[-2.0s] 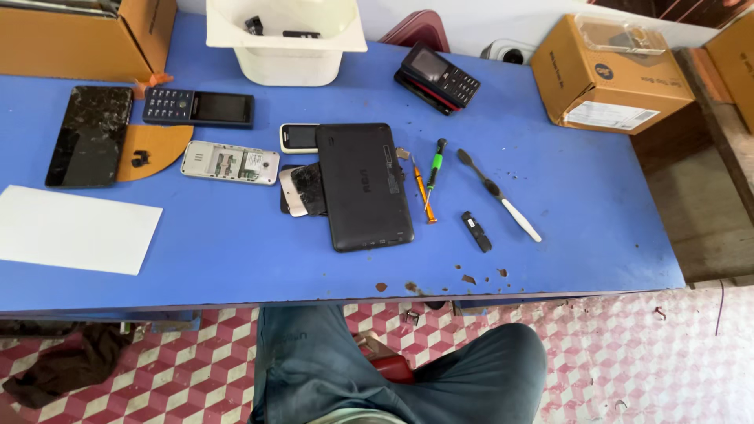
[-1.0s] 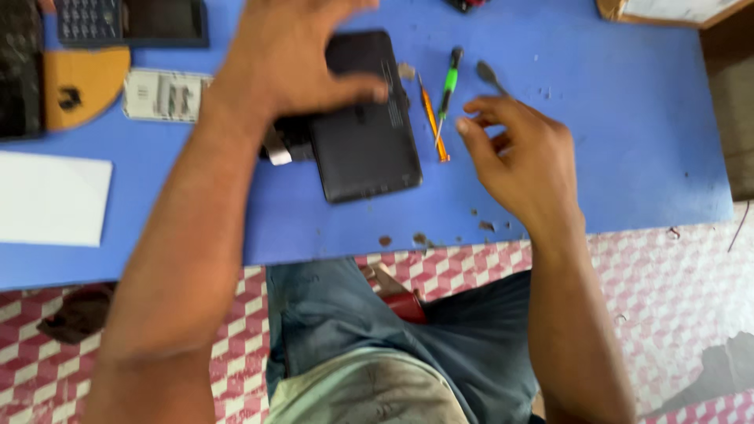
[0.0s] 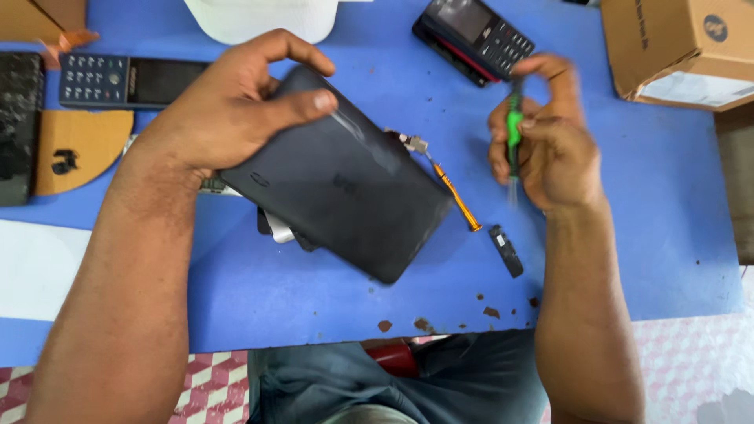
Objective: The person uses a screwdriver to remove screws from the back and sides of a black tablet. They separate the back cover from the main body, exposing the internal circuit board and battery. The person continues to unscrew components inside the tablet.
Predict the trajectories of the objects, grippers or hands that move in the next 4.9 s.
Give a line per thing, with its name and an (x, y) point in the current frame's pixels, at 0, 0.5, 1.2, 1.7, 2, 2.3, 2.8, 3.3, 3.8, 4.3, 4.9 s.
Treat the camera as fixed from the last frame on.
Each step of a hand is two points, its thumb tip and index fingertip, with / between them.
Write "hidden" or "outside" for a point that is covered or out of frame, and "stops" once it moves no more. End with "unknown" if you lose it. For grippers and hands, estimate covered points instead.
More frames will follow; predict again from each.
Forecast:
black RCA tablet: (338, 174) (365, 56) (346, 78) (325, 75) (297, 68) (289, 69) (248, 61) (231, 62) (283, 39) (259, 43) (274, 62)
green and black screwdriver: (515, 132) (467, 177) (551, 142) (525, 196) (467, 220) (457, 194) (470, 267) (434, 227) (515, 180) (482, 207) (501, 215)
left hand: (333, 106)/(329, 76) (384, 207)/(386, 57) (218, 64)/(397, 45) (179, 58)/(361, 34) (118, 60)/(304, 19) (95, 70)/(288, 23) (212, 112)/(280, 26) (298, 92)/(259, 37) (398, 149)/(257, 27) (374, 139)/(260, 26) (209, 133)/(278, 44)
right hand: (514, 115)/(516, 63) (472, 123)/(440, 81) (634, 147)/(570, 133) (570, 229)/(535, 175) (444, 244)/(459, 237) (429, 214)/(440, 216) (476, 335)/(471, 273) (401, 278)/(420, 246) (521, 224)/(511, 174) (481, 250)/(473, 197) (499, 282)/(506, 222)

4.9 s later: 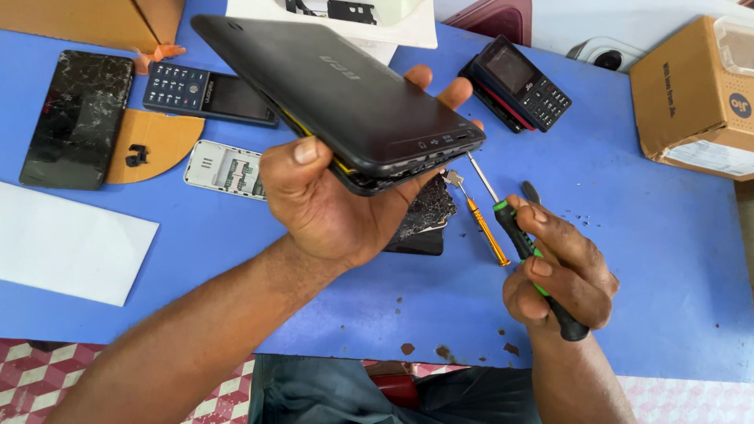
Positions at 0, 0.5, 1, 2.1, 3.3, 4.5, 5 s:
black RCA tablet: (342, 97) (367, 114) (387, 126) (377, 127) (385, 119) (379, 115) (381, 114)
green and black screwdriver: (530, 253) (551, 255) (513, 261) (506, 261) (477, 262) (471, 254) (560, 263)
left hand: (316, 151)/(379, 90) (309, 144)/(395, 110) (292, 137)/(414, 129) (295, 140)/(437, 119) (280, 130)/(414, 119) (274, 124)/(420, 102) (278, 123)/(419, 112)
right hand: (533, 310)/(541, 258) (565, 317)/(574, 271) (482, 300)/(502, 281) (466, 277)/(481, 272) (443, 266)/(438, 272) (434, 265)/(437, 270) (570, 313)/(560, 277)

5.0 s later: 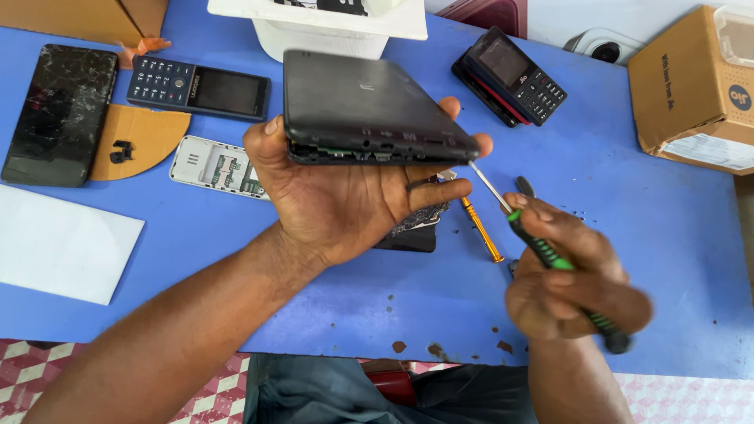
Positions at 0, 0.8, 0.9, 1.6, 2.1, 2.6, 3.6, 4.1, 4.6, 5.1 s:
black RCA tablet: (368, 108) (362, 119) (356, 120) (357, 106) (372, 118) (359, 115) (467, 115) (481, 128) (445, 124) (454, 92)
green and black screwdriver: (551, 259) (455, 247) (451, 245) (555, 246) (475, 266) (482, 253) (488, 228) (555, 185) (569, 185) (565, 226)
left hand: (262, 118)/(407, 107) (242, 132)/(401, 116) (242, 128)/(400, 117) (252, 117)/(397, 109) (252, 135)/(419, 121) (259, 127)/(408, 111) (465, 232)/(396, 78) (439, 239)/(437, 91) (413, 216)/(411, 88) (422, 218)/(389, 53)
right hand: (561, 310)/(552, 274) (417, 237)/(419, 246) (416, 239)/(418, 248) (564, 295)/(557, 261) (443, 256)/(449, 275) (447, 249)/(458, 261) (473, 207)/(478, 183) (532, 167)/(508, 175) (605, 192)/(541, 155) (535, 191)/(540, 170)

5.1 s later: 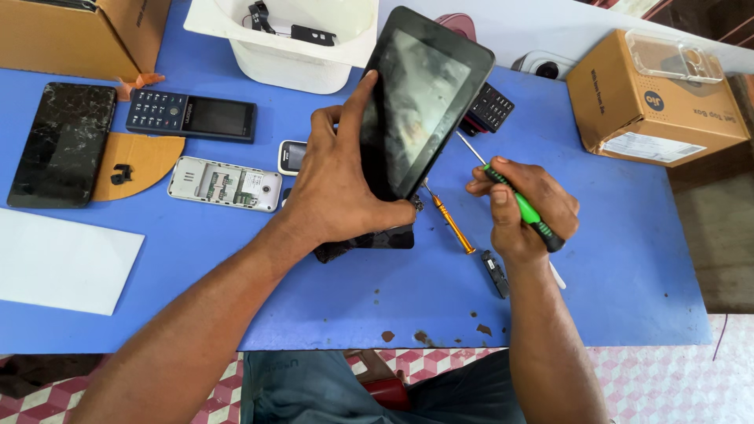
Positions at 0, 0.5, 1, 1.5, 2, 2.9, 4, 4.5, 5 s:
black RCA tablet: (418, 104) (420, 106) (416, 103) (413, 106) (415, 106) (373, 97) (341, 102) (355, 113) (342, 110)
green and black screwdriver: (521, 203) (515, 208) (487, 206) (460, 205) (523, 190) (446, 206) (474, 198) (504, 204) (475, 239)
left hand: (404, 212)/(363, 76) (412, 213)/(361, 76) (411, 209)/(359, 79) (434, 200)/(379, 94) (424, 206)/(382, 92) (414, 182)/(332, 80) (366, 172)/(383, 100) (297, 149)/(389, 102) (298, 149)/(377, 101)
right hand: (493, 176)/(494, 159) (495, 174)/(493, 159) (475, 172)/(474, 156) (458, 163)/(464, 137) (512, 169)/(495, 138) (428, 188)/(433, 159) (431, 187)/(455, 152) (496, 228)/(511, 157) (459, 248)/(452, 190)

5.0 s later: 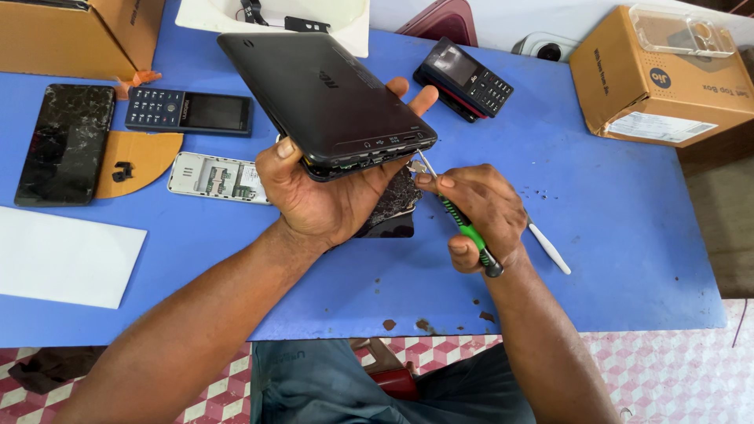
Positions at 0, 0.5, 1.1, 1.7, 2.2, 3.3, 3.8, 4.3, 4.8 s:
black RCA tablet: (328, 101) (333, 103) (317, 107) (325, 115) (332, 113) (365, 116) (369, 116) (372, 142) (385, 134)
green and black screwdriver: (467, 227) (448, 229) (425, 217) (428, 211) (440, 212) (443, 230) (443, 222) (586, 164) (534, 179)
left hand: (284, 141)/(363, 91) (295, 141)/(376, 91) (328, 151)/(373, 87) (318, 135)/(367, 108) (313, 126)/(376, 111) (295, 145)/(416, 108) (302, 142)/(424, 122) (389, 207)/(443, 156) (413, 219)/(424, 135)
right hand: (451, 236)/(443, 179) (426, 208)/(438, 170) (401, 186)/(415, 156) (398, 174)/(403, 155) (413, 175)/(410, 169) (409, 197)/(404, 221) (413, 191)/(406, 206) (590, 169)/(538, 160) (512, 156)/(502, 133)

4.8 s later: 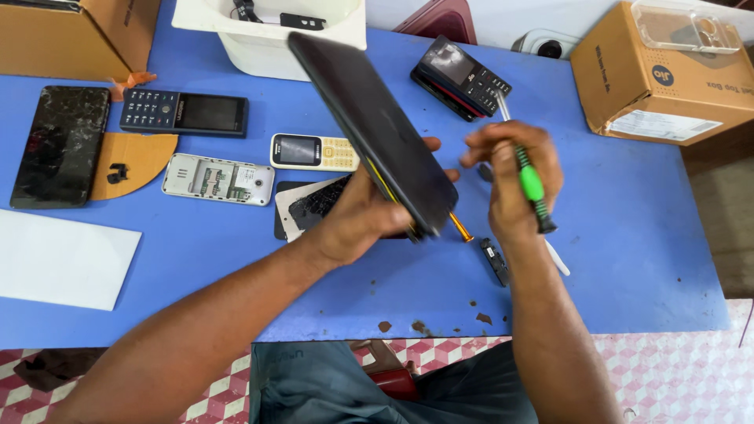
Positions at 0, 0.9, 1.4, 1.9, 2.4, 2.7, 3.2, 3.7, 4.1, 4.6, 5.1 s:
black RCA tablet: (377, 132) (362, 104) (418, 98) (428, 107) (438, 103) (384, 123) (377, 128) (374, 131) (347, 117) (351, 122) (355, 119)
green and black screwdriver: (528, 177) (454, 224) (467, 209) (459, 211) (469, 224) (430, 232) (464, 262) (506, 240) (379, 250) (421, 265) (384, 266)
left hand: (405, 217)/(417, 133) (409, 196)/(389, 110) (420, 217)/(357, 66) (423, 220)/(369, 78) (437, 209)/(361, 72) (437, 202)/(331, 70) (436, 214)/(323, 82) (439, 217)/(319, 80) (408, 164)/(300, 89) (429, 186)/(301, 89) (418, 179)/(309, 94)
right hand: (506, 153)/(495, 130) (432, 179)/(442, 159) (443, 170)/(456, 143) (444, 169)/(453, 142) (454, 179)/(466, 150) (422, 187)/(430, 158) (425, 201)/(427, 187) (411, 185)/(399, 171) (365, 196)/(359, 179) (373, 211)/(372, 191) (351, 197)/(347, 179)

